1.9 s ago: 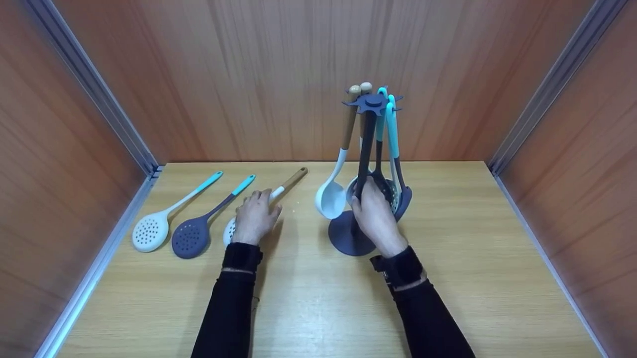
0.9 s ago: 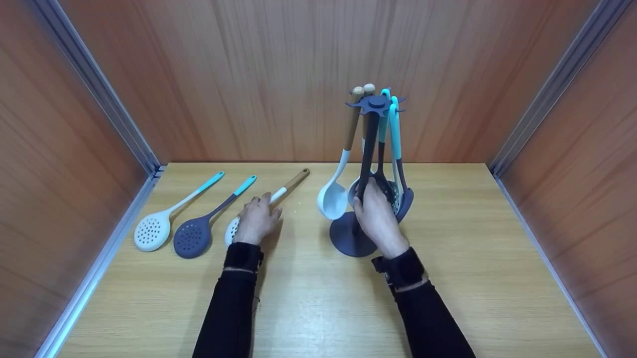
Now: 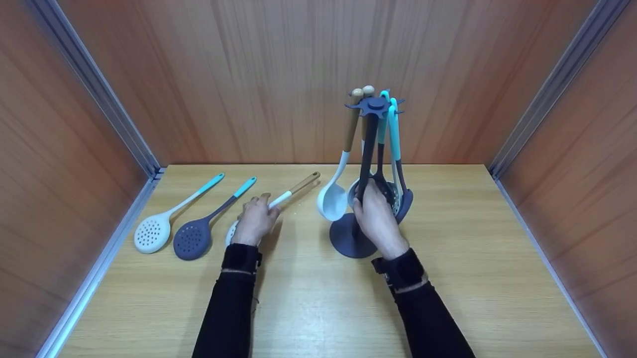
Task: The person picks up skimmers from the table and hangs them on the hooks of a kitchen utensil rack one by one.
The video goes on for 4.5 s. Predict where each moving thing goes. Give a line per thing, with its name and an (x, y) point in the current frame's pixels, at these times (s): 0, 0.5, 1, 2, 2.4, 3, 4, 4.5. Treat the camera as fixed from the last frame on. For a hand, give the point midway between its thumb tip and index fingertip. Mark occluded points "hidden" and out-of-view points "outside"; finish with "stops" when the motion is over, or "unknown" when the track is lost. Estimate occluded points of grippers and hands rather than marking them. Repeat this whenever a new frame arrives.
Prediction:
white skimmer with wooden handle: (275, 203) (272, 200) (272, 192) (272, 178) (272, 175) (273, 172) (280, 168) (286, 169)
left hand: (269, 201) (268, 198) (268, 193) (266, 183) (267, 180) (269, 176) (276, 173) (281, 173)

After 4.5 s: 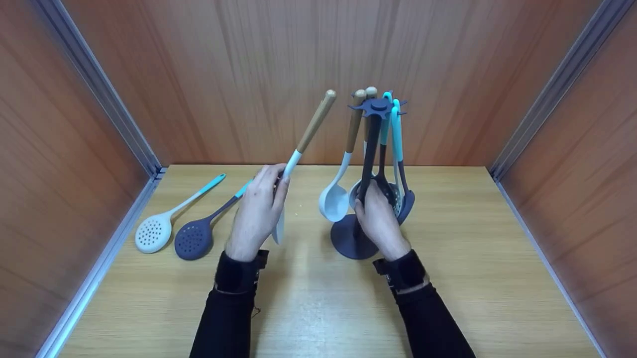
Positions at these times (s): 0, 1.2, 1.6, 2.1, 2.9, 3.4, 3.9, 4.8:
white skimmer with wooden handle: (289, 169) (304, 174) (308, 175) (314, 176) (325, 177) (327, 177) (328, 175) (331, 172)
left hand: (283, 174) (300, 178) (303, 179) (309, 183) (321, 185) (321, 185) (317, 183) (265, 173)

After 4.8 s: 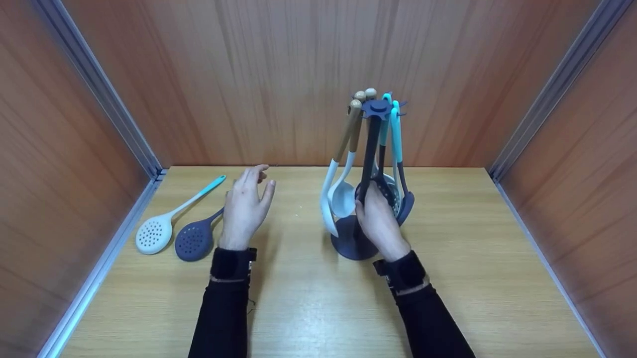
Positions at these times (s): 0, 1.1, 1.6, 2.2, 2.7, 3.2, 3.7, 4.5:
dark skimmer with turquoise handle: (216, 215) (216, 215) (216, 215) (216, 215) (217, 215) (218, 216) (227, 217) (232, 205)
left hand: (266, 174) (235, 188) (231, 197) (229, 204) (226, 209) (228, 211) (234, 209) (233, 202)

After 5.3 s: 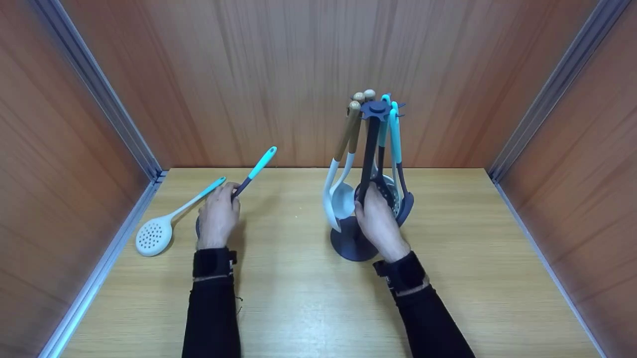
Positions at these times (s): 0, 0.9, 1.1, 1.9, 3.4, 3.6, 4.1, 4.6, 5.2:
dark skimmer with turquoise handle: (234, 196) (235, 185) (235, 182) (242, 178) (278, 180) (282, 181) (291, 183) (298, 185) (307, 184)
left hand: (233, 192) (232, 181) (233, 179) (241, 174) (278, 177) (282, 178) (290, 179) (297, 183) (305, 184)

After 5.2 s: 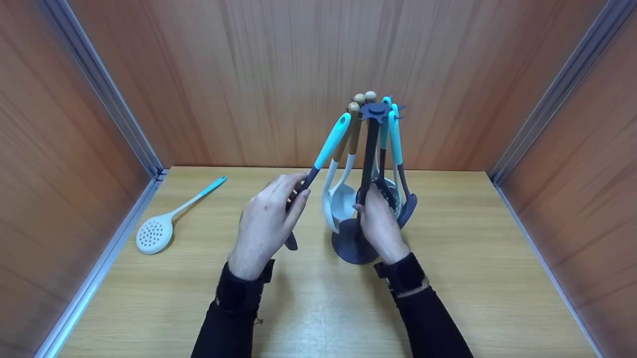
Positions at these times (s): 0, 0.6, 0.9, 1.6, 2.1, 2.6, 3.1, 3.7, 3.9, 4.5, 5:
dark skimmer with turquoise handle: (306, 185) (313, 182) (319, 183) (319, 181) (321, 184) (323, 183) (327, 183) (331, 183) stops
left hand: (304, 185) (310, 183) (316, 184) (317, 182) (318, 185) (320, 186) (324, 187) (327, 192) (327, 193) (325, 192) (312, 188)

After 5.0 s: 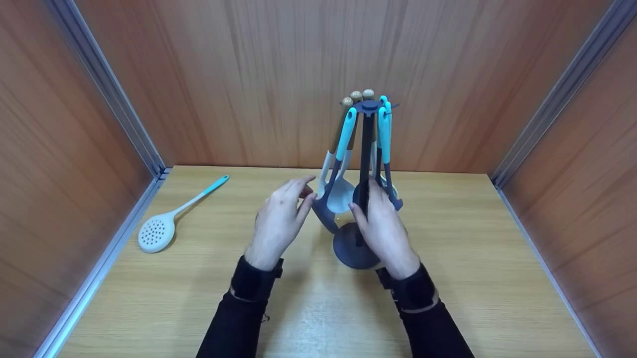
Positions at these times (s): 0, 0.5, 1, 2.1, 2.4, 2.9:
left hand: (310, 186) (285, 179) (259, 181) (229, 189) (224, 189) (215, 195)
right hand: (356, 191) (356, 194) (349, 208) (328, 249) (327, 257) (324, 263)

